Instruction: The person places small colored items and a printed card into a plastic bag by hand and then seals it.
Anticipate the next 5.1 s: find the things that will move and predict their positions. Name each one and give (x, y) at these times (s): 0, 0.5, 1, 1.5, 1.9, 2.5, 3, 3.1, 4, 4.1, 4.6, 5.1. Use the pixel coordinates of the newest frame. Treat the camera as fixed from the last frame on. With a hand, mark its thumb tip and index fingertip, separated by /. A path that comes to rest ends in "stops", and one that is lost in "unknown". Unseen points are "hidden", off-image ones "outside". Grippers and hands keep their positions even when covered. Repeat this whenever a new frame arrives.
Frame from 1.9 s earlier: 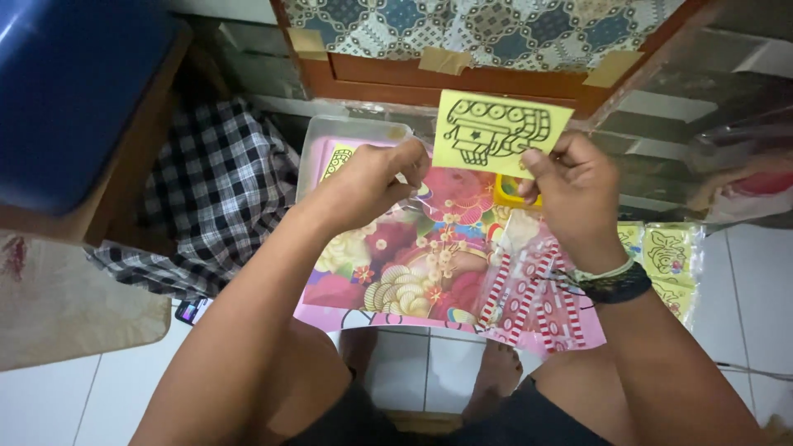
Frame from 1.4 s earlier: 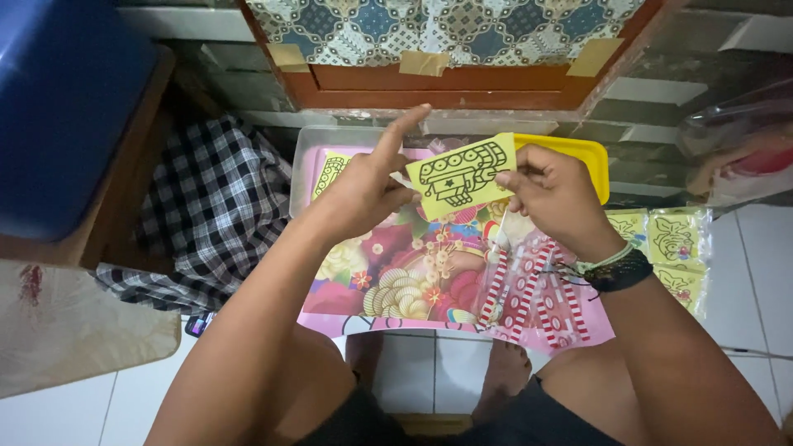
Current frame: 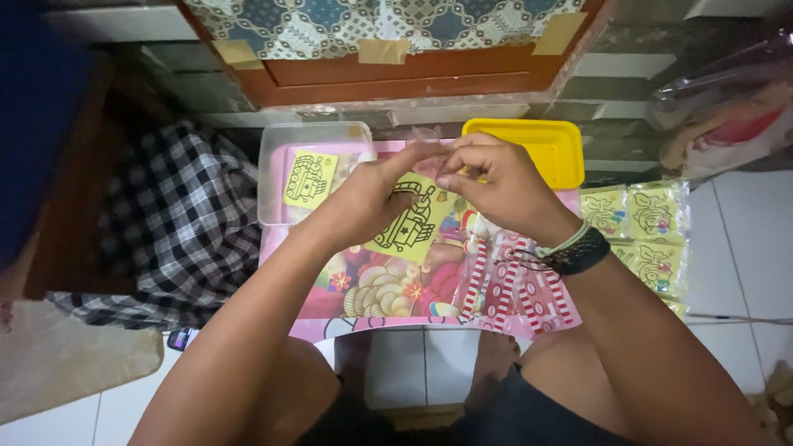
yellow tank picture card: (409, 219) (388, 203) (380, 203) (393, 211) (401, 218) (404, 219) (398, 213) (399, 212) (407, 193) (409, 188) (418, 192) (405, 200)
clear plastic bag: (414, 206) (394, 188) (388, 188) (403, 198) (409, 205) (410, 205) (407, 199) (407, 197) (416, 181) (417, 176) (422, 177) (413, 178)
strip of small colored pieces: hidden (492, 166) (490, 162) (485, 133) (449, 180) (435, 189) hidden hidden hidden (439, 196) (441, 198) (422, 215)
left hand: (414, 202)/(444, 148) (383, 194)/(398, 154) (371, 190)/(384, 151) (394, 199)/(412, 167) (400, 207)/(423, 173) (408, 208)/(423, 141) (404, 184)/(409, 171) (403, 182)/(408, 171) (402, 168)/(408, 163) (397, 164)/(408, 158) (401, 153)/(412, 153) (390, 141)/(402, 136)
right hand: (443, 188)/(445, 184) (509, 169)/(504, 159) (502, 168)/(504, 168) (489, 145)/(488, 129) (453, 188)/(441, 185) (443, 188)/(435, 185) (442, 185)/(435, 185) (442, 185)/(435, 180) (437, 173)/(428, 169) (437, 155)/(448, 118) (448, 155)/(445, 153) (438, 165)/(436, 153)

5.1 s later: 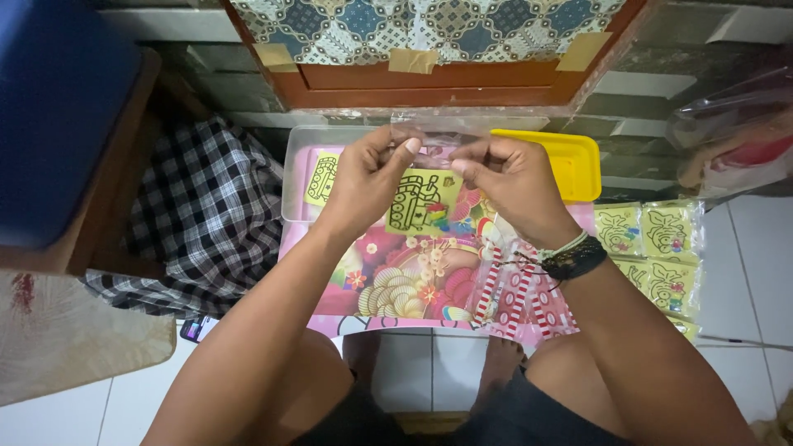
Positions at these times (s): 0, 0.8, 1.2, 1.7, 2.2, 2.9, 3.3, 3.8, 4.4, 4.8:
yellow tank picture card: (423, 202) (432, 193) (431, 181) (428, 187) (428, 187) (447, 169) (670, 158) (737, 357) (659, 345) (679, 334)
clear plastic bag: (431, 181) (438, 167) (438, 165) (433, 182) (433, 183) (451, 169) (674, 161) (739, 359) (662, 346) (680, 336)
strip of small colored pieces: (439, 217) (446, 210) (449, 195) (437, 205) (439, 208) (463, 201) (660, 192) (723, 379) hidden hidden
left hand: (412, 144)/(423, 140) (424, 174)/(446, 150) (421, 164)/(427, 132) (418, 178)/(426, 159) (414, 172)/(416, 163) (418, 149)/(419, 146) (417, 153)/(413, 150) (360, 166)/(363, 157) (345, 165)/(354, 150) (369, 171)/(376, 162)
right hand: (456, 170)/(455, 158) (476, 147)/(476, 136) (480, 143)/(509, 79) (466, 173)/(461, 158) (468, 171)/(466, 171) (481, 159)/(485, 155) (718, 149)/(725, 145) (767, 377)/(766, 373) (629, 345)/(638, 352) (661, 243)/(660, 235)

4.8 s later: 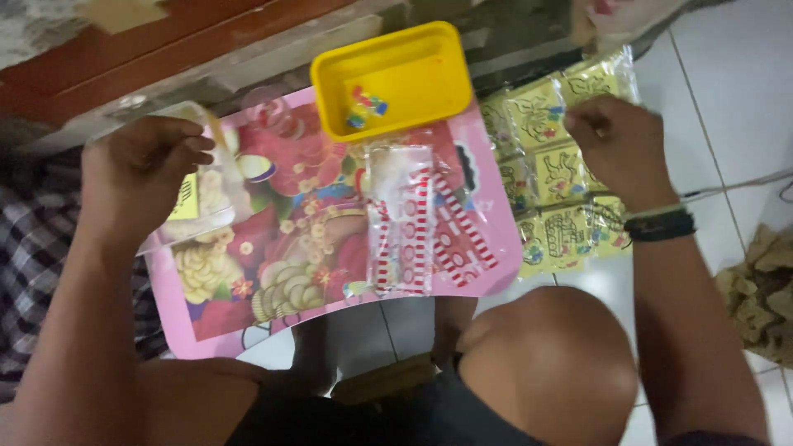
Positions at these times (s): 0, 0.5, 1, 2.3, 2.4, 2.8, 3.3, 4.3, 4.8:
clear plastic bag: hidden hidden (412, 175) (329, 95) (311, 81) (220, 142) (200, 168) (196, 144) (226, 163)
left hand: (193, 155)/(197, 140) (174, 184)/(178, 167) (202, 187)/(204, 165) (330, 182)/(306, 87) (329, 206)/(333, 150) (114, 117)/(112, 107) (156, 156)/(145, 138) (148, 154)/(123, 123) (186, 186)/(186, 177)
right hand: (573, 126)/(571, 117) (446, 142)/(446, 135) (413, 150)/(411, 138) (353, 45)/(368, 45) (337, 44)/(350, 46) (293, 143)/(280, 75) (209, 143)/(217, 131) (262, 149)/(253, 101) (248, 174)/(216, 57)

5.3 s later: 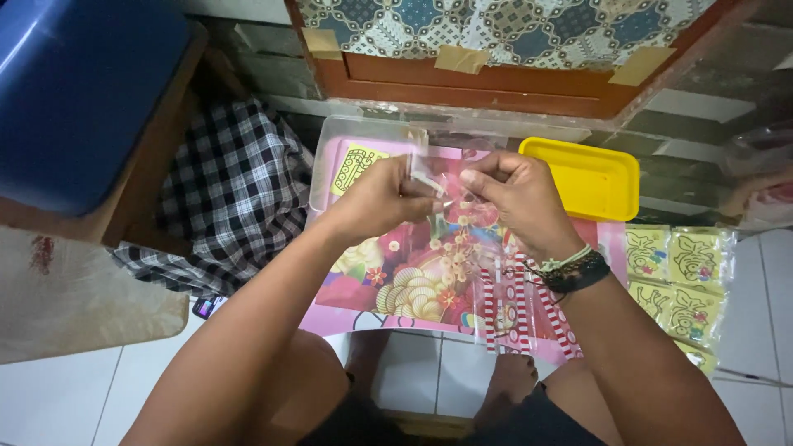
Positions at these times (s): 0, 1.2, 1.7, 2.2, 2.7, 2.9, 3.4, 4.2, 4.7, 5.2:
yellow tank picture card: (357, 167) (357, 167) (357, 167) (357, 167) (357, 167) (357, 167) (357, 167) (347, 167) (376, 139) (455, 113)
clear plastic bag: (442, 192) (447, 197) (450, 199) (457, 193) (450, 185) (451, 182) (421, 206) (277, 170) (289, 188) (404, 183)
left hand: (431, 210)/(436, 186) (439, 204)/(435, 200) (433, 203)/(423, 199) (413, 170)/(439, 156) (421, 183)/(425, 156) (425, 193)/(430, 159) (405, 200)/(436, 172) (266, 189)/(276, 185) (275, 185)/(285, 178) (385, 187)/(395, 173)
right hand: (463, 178)/(464, 174) (461, 193)/(462, 158) (463, 201)/(460, 189) (486, 200)/(469, 201) (470, 209)/(460, 189) (467, 196)/(463, 187) (433, 203)/(435, 201) (359, 181)/(380, 141) (406, 139)/(408, 133) (491, 121)/(498, 135)

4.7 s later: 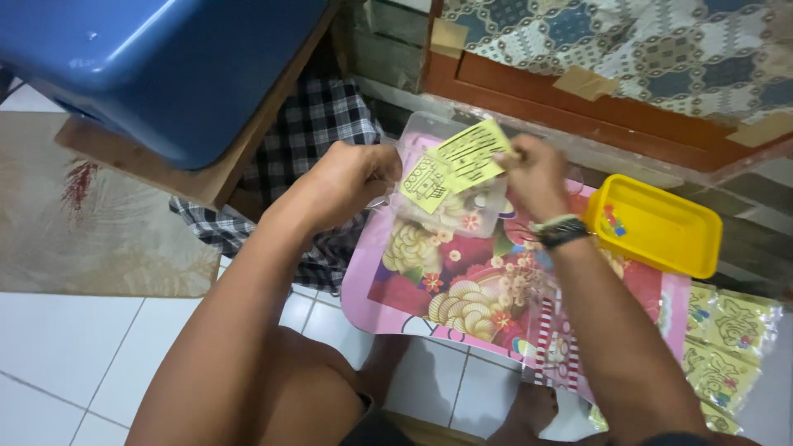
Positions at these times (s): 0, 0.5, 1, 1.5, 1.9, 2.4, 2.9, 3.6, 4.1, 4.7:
yellow tank picture card: (472, 155) (622, 162) (646, 221) (647, 235) (616, 241) (610, 262) (599, 276) (536, 242) (544, 236) (572, 272)
clear plastic bag: (396, 192) (519, 214) (558, 234) (576, 239) (589, 237) (594, 240) (585, 252) (535, 223) (541, 218) (564, 252)
strip of small colored pieces: hidden hidden hidden hidden hidden hidden hidden (598, 236) (682, 204) (610, 240)
left hand: (383, 186)/(394, 181) (498, 214)/(513, 202) (540, 224)/(581, 170) (552, 234)/(587, 193) (568, 235)/(595, 196) (584, 251)/(604, 199) (572, 254)/(638, 213) (512, 227)/(546, 197) (523, 219)/(553, 192) (559, 256)/(588, 240)
right hand: (499, 161)/(503, 154) (638, 173)/(643, 189) (656, 227)/(661, 232) (654, 240)/(656, 242) (627, 244)/(618, 244) (626, 242)/(630, 230) (614, 251)/(611, 247) (598, 250)/(598, 231) (688, 217)/(693, 202) (618, 251)/(611, 248)

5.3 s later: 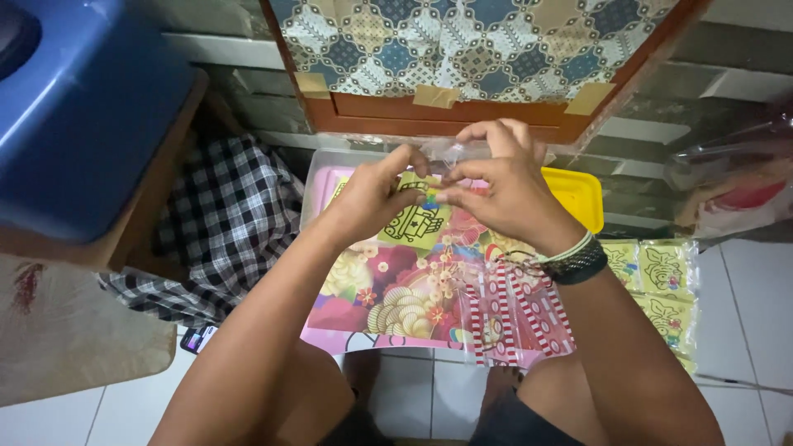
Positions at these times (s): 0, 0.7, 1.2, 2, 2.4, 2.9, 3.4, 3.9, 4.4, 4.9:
yellow tank picture card: (415, 212) (415, 212) (423, 200) (422, 190) (418, 191) (414, 191) (423, 192) (441, 191) (706, 299) (656, 387)
clear plastic bag: (425, 198) (422, 195) (432, 173) (428, 165) (424, 177) (421, 190) (427, 192) (445, 191) (710, 301) (658, 388)
strip of small colored pieces: (430, 197) (437, 228) (444, 219) (444, 217) (436, 208) (437, 206) (447, 202) (469, 214) (731, 328) (675, 407)
left hand: (420, 202)/(424, 175) (415, 185)/(422, 121) (415, 160)/(407, 120) (415, 168)/(423, 140) (411, 182)/(420, 159) (405, 184)/(412, 162) (410, 180)/(408, 170) (415, 170)/(408, 162) (388, 178)/(390, 172) (314, 174)/(318, 170)
right hand: (439, 199)/(452, 186) (446, 194)/(449, 177) (456, 164)/(458, 158) (449, 173)/(462, 128) (452, 184)/(450, 163) (453, 183)/(452, 164) (454, 177)/(455, 174) (474, 170)/(481, 168) (751, 301)/(753, 294) (681, 389)/(684, 381)

